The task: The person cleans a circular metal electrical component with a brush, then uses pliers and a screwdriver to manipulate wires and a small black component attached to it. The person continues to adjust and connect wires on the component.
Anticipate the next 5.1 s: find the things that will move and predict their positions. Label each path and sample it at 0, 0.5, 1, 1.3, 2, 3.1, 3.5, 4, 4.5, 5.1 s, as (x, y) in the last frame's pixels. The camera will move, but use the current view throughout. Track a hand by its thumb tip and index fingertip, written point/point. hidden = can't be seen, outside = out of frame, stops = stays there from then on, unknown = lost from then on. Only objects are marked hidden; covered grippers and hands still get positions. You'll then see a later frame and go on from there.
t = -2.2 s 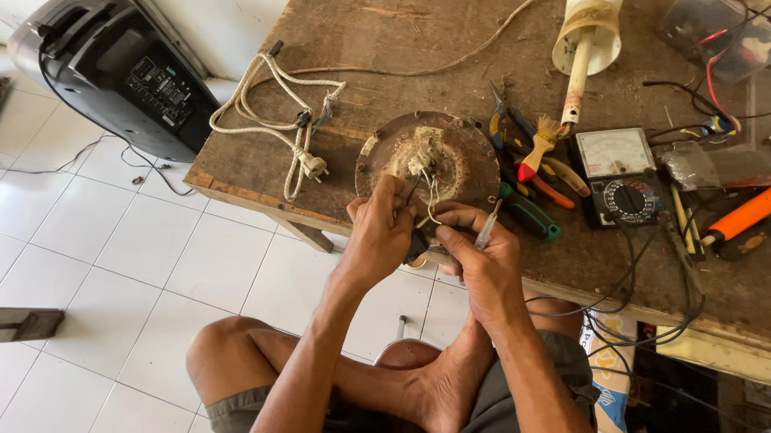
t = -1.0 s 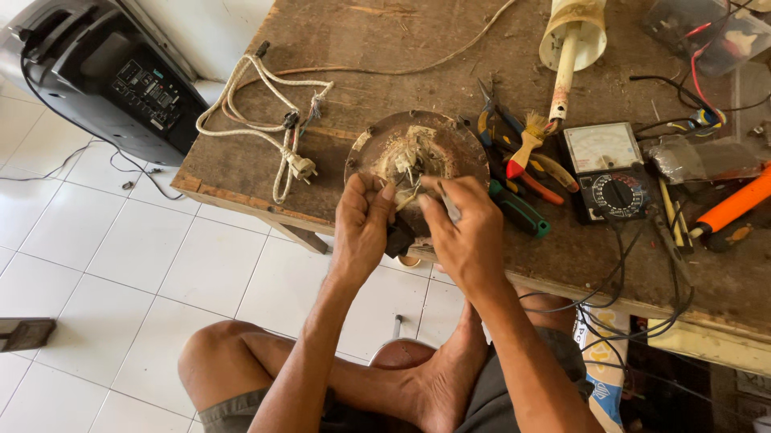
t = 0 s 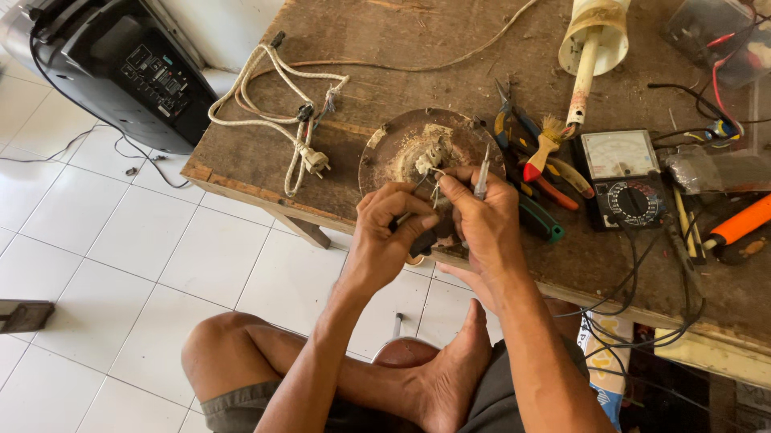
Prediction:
clear-handled tester screwdriver: (483, 178) (484, 186) (462, 210) (524, 197) (531, 200) (533, 203) (532, 202) (532, 197) (513, 171) (517, 177)
left hand: (438, 216)/(433, 215) (422, 217)/(423, 208) (411, 205)/(406, 181) (426, 187)/(417, 179) (419, 184)/(423, 186) (420, 187)/(424, 184) (460, 229)/(434, 186) (439, 221)/(439, 195) (432, 178)/(420, 160) (421, 175)/(412, 165)
right hand: (442, 179)/(441, 175) (433, 192)/(429, 180) (415, 216)/(416, 199) (477, 182)/(483, 187) (488, 179)/(489, 179) (488, 186)/(499, 192) (483, 183)/(496, 177) (483, 183)/(490, 176) (464, 170)/(470, 165) (468, 179)/(474, 163)

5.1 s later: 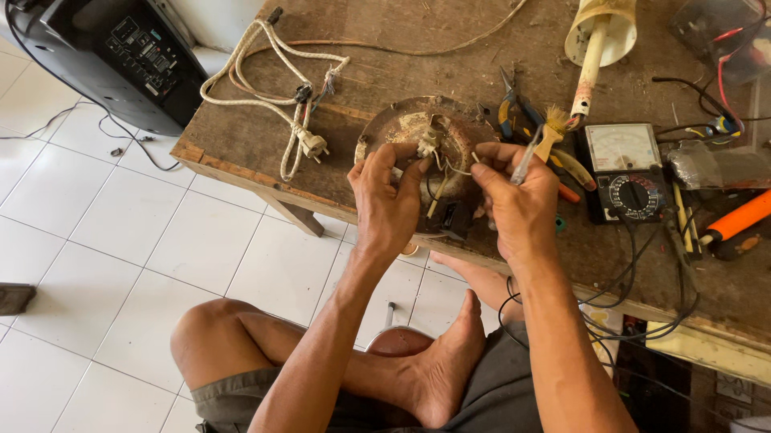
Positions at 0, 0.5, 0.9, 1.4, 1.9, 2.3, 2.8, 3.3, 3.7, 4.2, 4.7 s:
clear-handled tester screwdriver: (524, 166) (527, 171) (512, 185) (529, 192) (553, 195) (542, 173) (490, 212) (524, 206) (465, 215) (460, 207) (464, 212)
left hand: (426, 161)/(417, 150) (419, 161)/(415, 146) (433, 174)/(425, 171) (424, 169)/(420, 168) (417, 172)/(417, 170) (423, 163)/(415, 158) (414, 171)/(421, 144) (423, 172)/(423, 112) (433, 174)/(435, 129) (435, 177)/(434, 138) (449, 174)/(436, 133)
right hand: (473, 167)/(480, 151) (477, 175)/(484, 167) (465, 190)/(471, 176) (486, 183)/(488, 178) (515, 191)/(521, 185) (530, 192)/(538, 157) (437, 245)/(484, 193) (515, 219)/(529, 202) (473, 241)/(468, 214) (470, 231)/(460, 207) (478, 215)/(457, 221)

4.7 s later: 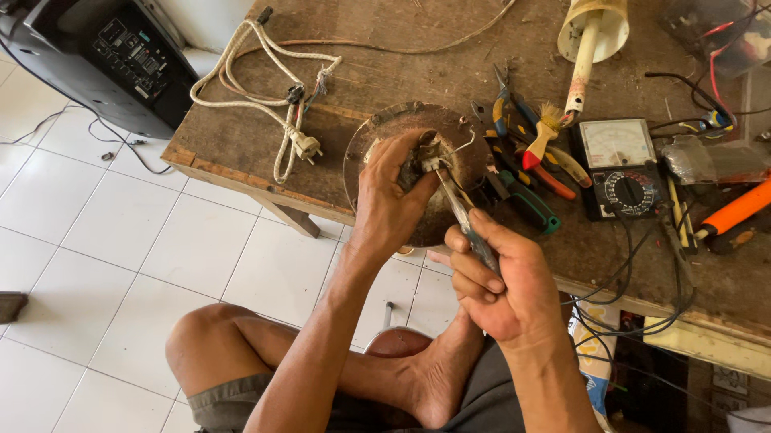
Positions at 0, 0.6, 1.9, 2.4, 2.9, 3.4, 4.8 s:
clear-handled tester screwdriver: (460, 212) (459, 197) (458, 196) (462, 201) (470, 202) (465, 192) (512, 178)
left hand: (444, 174)/(430, 133) (443, 172)/(430, 131) (447, 170)/(428, 134) (441, 173)/(430, 140) (446, 172)/(428, 137) (445, 170)/(428, 136) (436, 166)/(422, 112)
right hand: (474, 214)/(453, 221) (466, 211)/(455, 191) (462, 217)/(458, 199) (475, 215)/(480, 183) (460, 207)/(481, 192) (464, 202)/(481, 197) (469, 170)/(468, 168)

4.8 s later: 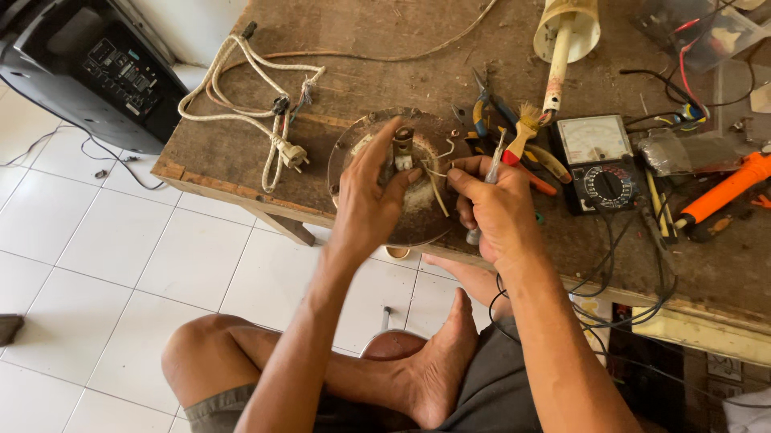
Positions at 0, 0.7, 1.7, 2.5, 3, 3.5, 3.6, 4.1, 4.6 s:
clear-handled tester screwdriver: (492, 178) (488, 182) (484, 194) (473, 193) (489, 172) (519, 183) (534, 178) (545, 139) (549, 159)
left hand: (415, 170)/(398, 118) (433, 202)/(437, 196) (423, 188)/(430, 184) (429, 193)/(440, 193) (404, 192)/(417, 193) (398, 179)/(401, 181) (393, 179)/(398, 181) (403, 195)/(404, 187) (401, 199)/(399, 196)
right hand: (450, 172)/(449, 170) (435, 179)/(439, 178) (452, 190)/(445, 179) (448, 188)/(448, 196) (454, 159)/(448, 155) (474, 179)/(472, 178) (502, 172)/(497, 172) (561, 155)/(581, 110) (663, 274)/(676, 256)

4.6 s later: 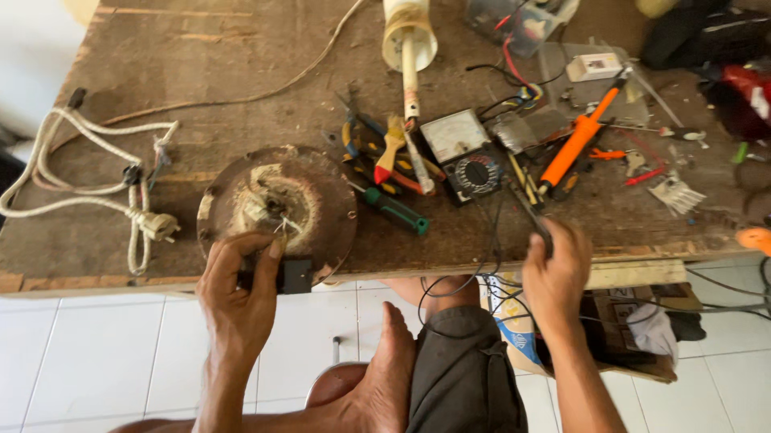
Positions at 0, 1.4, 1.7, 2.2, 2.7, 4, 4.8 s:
black multimeter probe: (530, 216) (523, 174) (521, 169) hidden hidden (317, 265) (317, 271)
grey multimeter probe: hidden (537, 151) (534, 142) (559, 132) (570, 171) (354, 269) (313, 256)
left hand: (275, 245)/(273, 243) (260, 241)/(266, 238) (260, 244)/(264, 236) (262, 241)/(265, 235) (264, 244)/(268, 237) (268, 246)/(275, 238) (282, 251)/(285, 248)
right hand: (538, 239)/(543, 221) (530, 162)/(546, 167) (541, 167)/(553, 159) (539, 147)/(540, 151) (568, 152)/(574, 168) (350, 286)/(339, 269) (329, 253)/(311, 233)

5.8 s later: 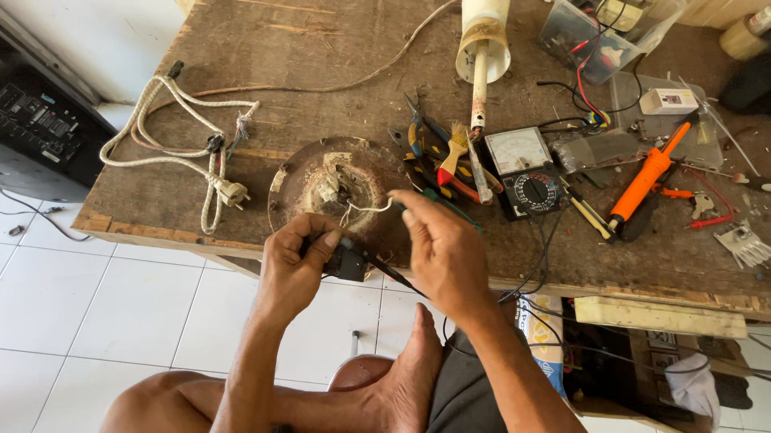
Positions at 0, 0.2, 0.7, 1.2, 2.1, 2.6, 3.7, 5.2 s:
black multimeter probe: (371, 259) (370, 258) (362, 258) (357, 256) (363, 261) (510, 204) (488, 160) (488, 160)
grey multimeter probe: (402, 209) (421, 208) (418, 211) (418, 212) (395, 270) (496, 183) (503, 219) (503, 219)
left hand: (338, 235)/(341, 236) (331, 235)/(334, 235) (325, 234)/(328, 237) (320, 232)/(323, 234) (333, 236)/(335, 226) (339, 244)/(325, 225) (320, 249)/(298, 225) (415, 364)/(390, 355)
right hand: (411, 208)/(389, 189) (425, 211)/(410, 195) (425, 212)/(410, 196) (427, 212)/(411, 197) (365, 285)/(369, 257) (489, 200)/(493, 198) (407, 206)/(401, 206) (442, 343)/(450, 337)

